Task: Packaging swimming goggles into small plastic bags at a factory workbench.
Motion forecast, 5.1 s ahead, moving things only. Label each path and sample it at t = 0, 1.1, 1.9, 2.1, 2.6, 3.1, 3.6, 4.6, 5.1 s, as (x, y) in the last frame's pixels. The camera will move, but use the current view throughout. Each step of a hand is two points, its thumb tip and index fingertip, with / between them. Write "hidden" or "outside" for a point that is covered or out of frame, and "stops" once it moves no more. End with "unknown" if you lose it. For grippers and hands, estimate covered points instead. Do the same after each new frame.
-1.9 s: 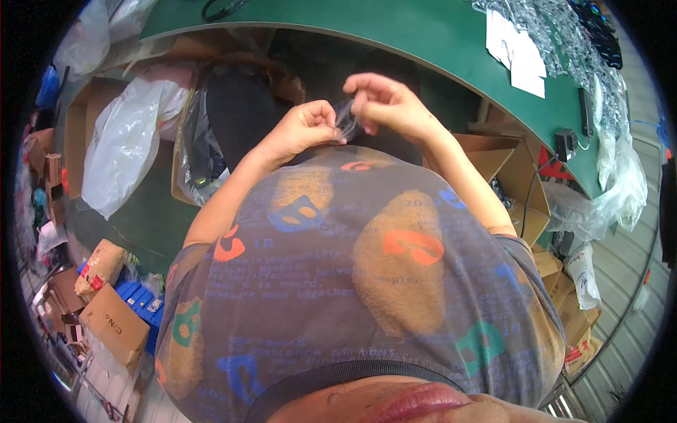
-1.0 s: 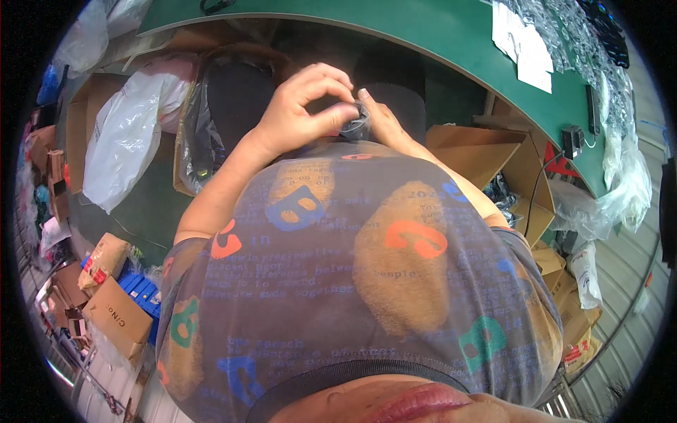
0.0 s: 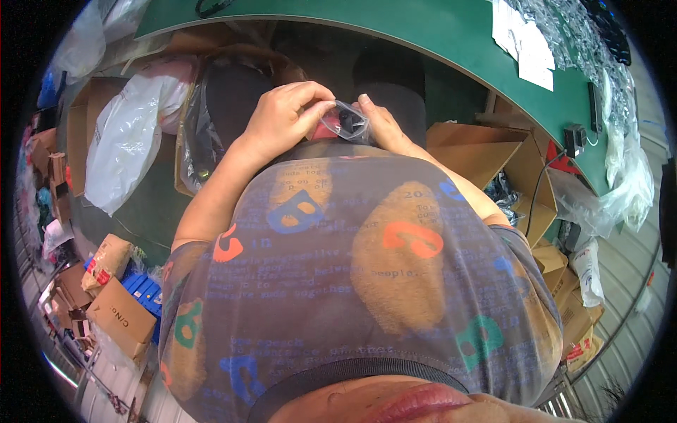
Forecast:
black swimming goggles in a clear bag: (348, 123) (372, 132) (383, 122) (382, 123) (387, 122) (385, 121) (385, 120) (379, 118) (376, 121)
left hand: (328, 106)/(324, 103) (366, 140)/(367, 136) (383, 112)/(383, 107) (381, 112)/(379, 107) (372, 126)/(360, 121) (371, 108)/(362, 110) (376, 109)/(362, 106) (382, 114)/(377, 76) (377, 126)/(381, 115)
right hand: (363, 97)/(345, 121) (379, 95)/(354, 118) (401, 112)/(395, 110) (400, 109)/(396, 108) (410, 106)/(404, 111) (405, 108)/(399, 106) (398, 108)/(396, 108) (391, 111)/(389, 105) (396, 119)/(395, 113)

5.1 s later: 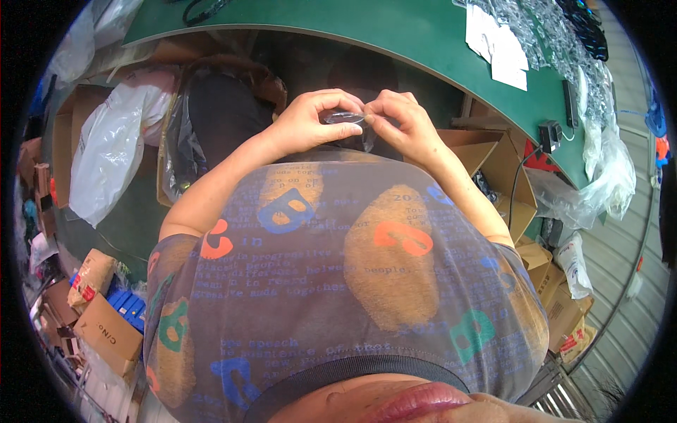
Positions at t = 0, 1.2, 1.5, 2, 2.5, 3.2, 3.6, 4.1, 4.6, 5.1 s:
black swimming goggles in a clear bag: (353, 125) (369, 124) (369, 126) (368, 128) (367, 129) (367, 131) (368, 130) (371, 132) (367, 133) (357, 132)
left hand: (354, 130)/(358, 119) (339, 119)/(342, 104) (344, 118)/(346, 112) (347, 122)/(346, 115) (349, 126)/(347, 119) (355, 125)/(353, 121) (360, 118)/(355, 112) (362, 123)/(359, 117) (355, 138)/(349, 127) (331, 139)/(329, 133)
right hand: (373, 122)/(372, 117) (393, 119)/(389, 120) (389, 120)/(384, 121) (386, 124)/(381, 122) (384, 127)/(378, 124) (377, 126)/(375, 120) (378, 120)/(376, 111) (385, 121)/(381, 124) (381, 135)/(382, 129) (386, 133)/(386, 128)

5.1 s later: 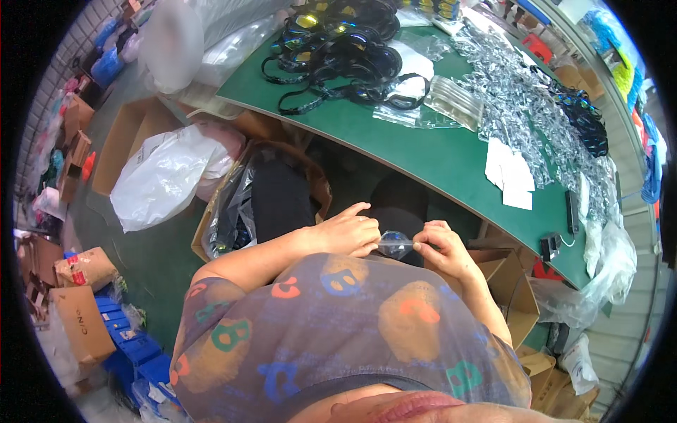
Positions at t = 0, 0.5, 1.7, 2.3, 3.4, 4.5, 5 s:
black swimming goggles in a clear bag: (395, 245) (545, 275) hidden hidden hidden hidden hidden
black swimming goggles with mirrored lenses: hidden hidden hidden (386, 137) (359, 174) (371, 174) (363, 178)
left hand: (373, 248)/(372, 243) (386, 225)/(384, 222) (371, 240)/(370, 235) (354, 151)/(394, 158) (337, 183)/(341, 168) (356, 177)/(374, 177) (360, 186)/(362, 180)
right hand: (416, 249)/(417, 245) (576, 307)/(572, 301) (455, 91)/(459, 80) (411, 88)/(398, 88) (441, 160)/(442, 163) (377, 180)/(391, 148) (369, 193)/(379, 155)

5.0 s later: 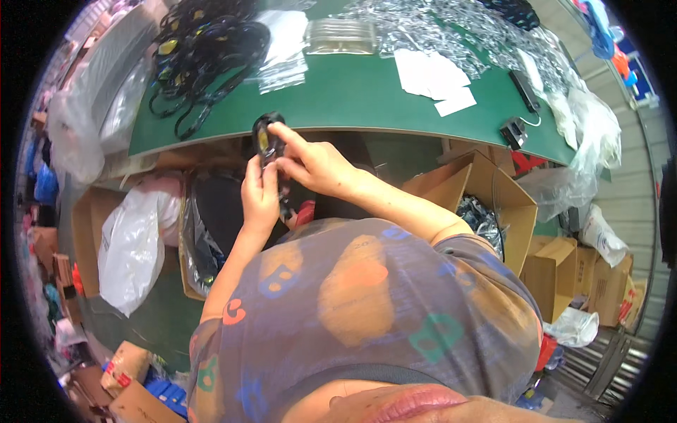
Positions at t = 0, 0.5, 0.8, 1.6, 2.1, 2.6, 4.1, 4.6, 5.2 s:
black swimming goggles with mirrored lenses: (272, 157) (278, 181) (284, 179) (320, 174) (317, 174) (319, 200) (308, 166) (302, 198) (304, 214)
small clear accessory packet: hidden hidden (388, 50) (319, 195) (318, 196) hidden hidden hidden hidden
white paper card: (456, 103) (456, 103) (456, 103) (456, 103) (443, 118) (314, 167) (304, 162) (299, 197) hidden
left hand: (273, 164)/(275, 157) (274, 177)/(286, 179) (280, 174)/(293, 175) (312, 169)/(332, 172) (315, 171)/(328, 169) (310, 170)/(329, 172) (307, 172)/(314, 160) (300, 186)/(321, 189) (309, 193)/(321, 208)
right hand: (284, 166)/(274, 127) (418, 46)/(422, 41) (396, 50)/(388, 50) (338, 208)/(329, 201) (432, 140)/(439, 127) (338, 192)/(332, 187) (316, 111)/(311, 95) (335, 170)/(315, 166) (328, 205)/(297, 185)

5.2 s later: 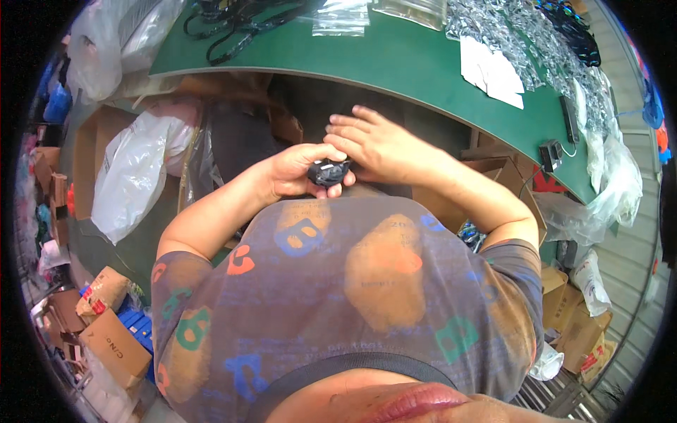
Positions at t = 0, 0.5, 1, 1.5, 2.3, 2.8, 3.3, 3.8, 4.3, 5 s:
black swimming goggles with mirrored lenses: (329, 171) (368, 119) (388, 124) (372, 125) (368, 123) (344, 144) (349, 135) (340, 138) (344, 137) (319, 138)
small clear zip bag: hidden hidden (353, 72) (336, 143) (333, 139) (337, 130) (324, 136) (330, 132) (311, 105) (308, 127)
left hand: (340, 151)/(349, 170) (344, 67)/(335, 25) (318, 101)/(322, 96) (335, 149)/(331, 145) (328, 144)/(328, 146) (324, 133)/(326, 136) (314, 120)/(314, 114) (320, 126)/(319, 124) (324, 139)/(326, 135) (326, 148)/(327, 128)
right hand: (356, 169)/(330, 139) (358, 149)/(361, 130) (372, 152)/(378, 137) (349, 150)/(354, 131) (347, 141)/(354, 127) (342, 151)/(345, 135) (338, 156)/(351, 140) (348, 157)/(364, 144) (354, 120)/(332, 145) (328, 168)/(320, 161)

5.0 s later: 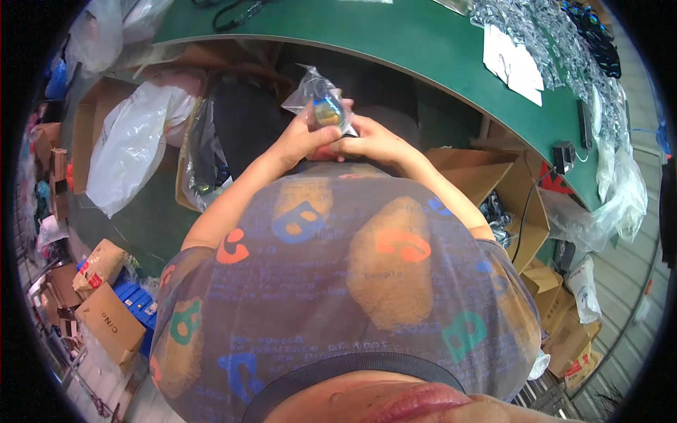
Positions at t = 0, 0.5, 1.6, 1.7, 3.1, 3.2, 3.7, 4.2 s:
black swimming goggles with mirrored lenses: (328, 112) (326, 119) (336, 126) (336, 126) (337, 131) (340, 128) (346, 142) hidden
small clear zip bag: (317, 99) (312, 103) (334, 113) (334, 112) (335, 135) (338, 133) (346, 143) (359, 139)
left hand: (335, 123)/(337, 101) (324, 101)/(336, 107) (321, 119)/(322, 115) (321, 119)/(323, 115) (318, 127)/(303, 125) (298, 110)/(285, 109) (343, 129)/(345, 124) (350, 148)/(353, 142)
right hand: (335, 143)/(327, 136) (340, 149)/(341, 104) (339, 130)/(338, 115) (338, 130)/(338, 115) (350, 114)/(334, 139) (360, 113)/(342, 137) (363, 117)/(344, 128) (364, 129)/(344, 132)

